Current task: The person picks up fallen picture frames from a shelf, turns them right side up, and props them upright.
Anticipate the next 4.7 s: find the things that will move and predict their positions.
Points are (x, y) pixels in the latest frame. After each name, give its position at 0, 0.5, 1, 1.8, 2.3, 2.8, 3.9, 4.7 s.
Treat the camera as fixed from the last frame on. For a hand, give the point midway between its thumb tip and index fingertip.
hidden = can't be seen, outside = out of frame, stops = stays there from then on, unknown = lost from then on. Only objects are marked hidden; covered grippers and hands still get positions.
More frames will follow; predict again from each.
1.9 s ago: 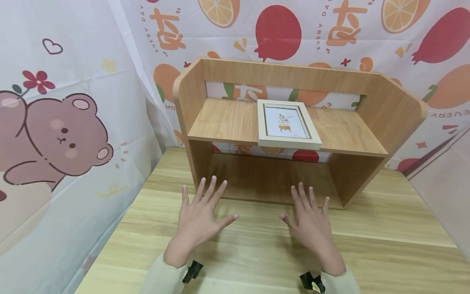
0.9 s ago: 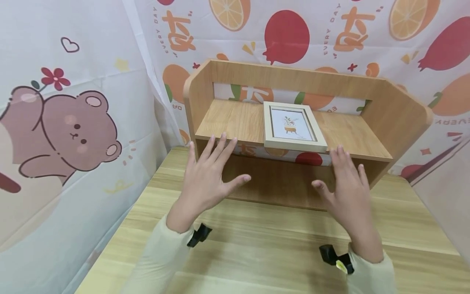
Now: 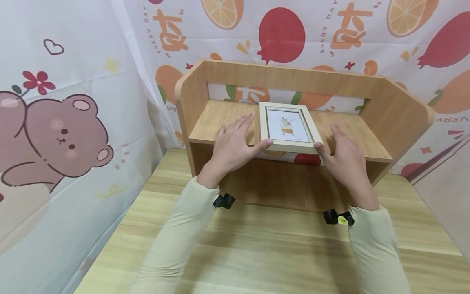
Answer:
cream picture frame with plant print: (289, 126) (288, 126) (288, 126) (288, 126) (289, 122) (289, 119) (290, 109) (292, 105)
right hand: (313, 131) (308, 130) (304, 132) (303, 135) (303, 134) (303, 133) (303, 126) (305, 125)

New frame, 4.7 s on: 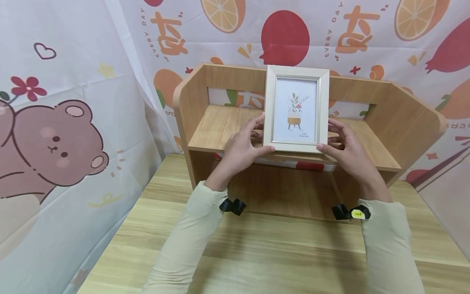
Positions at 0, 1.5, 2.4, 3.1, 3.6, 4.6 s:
cream picture frame with plant print: (297, 109) (306, 106) (310, 108) stops

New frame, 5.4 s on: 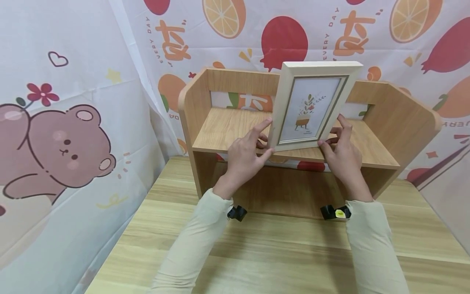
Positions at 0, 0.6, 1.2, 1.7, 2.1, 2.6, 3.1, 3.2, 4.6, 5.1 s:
right hand: (317, 126) (316, 125) (316, 124) (316, 127) (322, 110) (300, 83) (290, 75) (288, 75) (282, 75) (283, 75)

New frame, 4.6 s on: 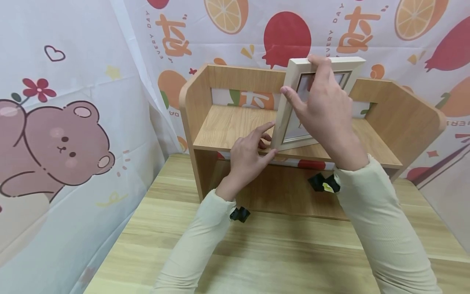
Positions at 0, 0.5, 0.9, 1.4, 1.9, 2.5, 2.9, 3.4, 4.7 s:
left hand: (263, 137) (264, 138) (267, 139) (269, 139) (270, 140) (273, 140) (277, 141) (281, 141) (286, 139)
right hand: (285, 73) (287, 73) (290, 72) (291, 73) (286, 75) (290, 73) (292, 73) (299, 73) (302, 72)

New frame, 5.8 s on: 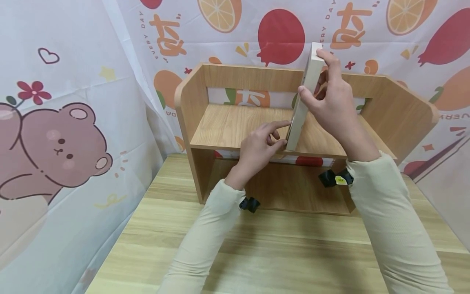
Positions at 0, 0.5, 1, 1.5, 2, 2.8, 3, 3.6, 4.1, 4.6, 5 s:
cream picture frame with plant print: (304, 99) (303, 98) (300, 97) (295, 97) (290, 98) stops
left hand: (277, 132) (274, 130) (265, 127) (259, 126) (251, 126) (251, 123) (250, 122) (248, 120) (246, 118) (246, 118) (253, 126)
right hand: (297, 69) (292, 69) (289, 68) (281, 68) (271, 71) (267, 68) (267, 68) (263, 67) (260, 66) stops

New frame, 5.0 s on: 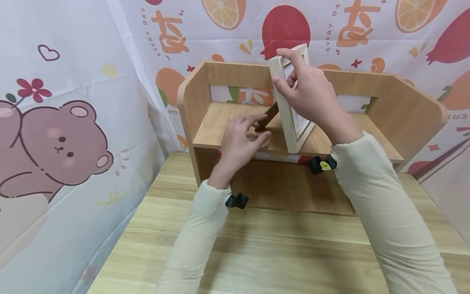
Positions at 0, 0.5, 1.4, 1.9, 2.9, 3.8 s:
left hand: (257, 125) (275, 138) (274, 134) (270, 132) (257, 130) (251, 127)
right hand: (263, 63) (263, 64) (259, 63) (258, 63) (290, 51) (310, 53)

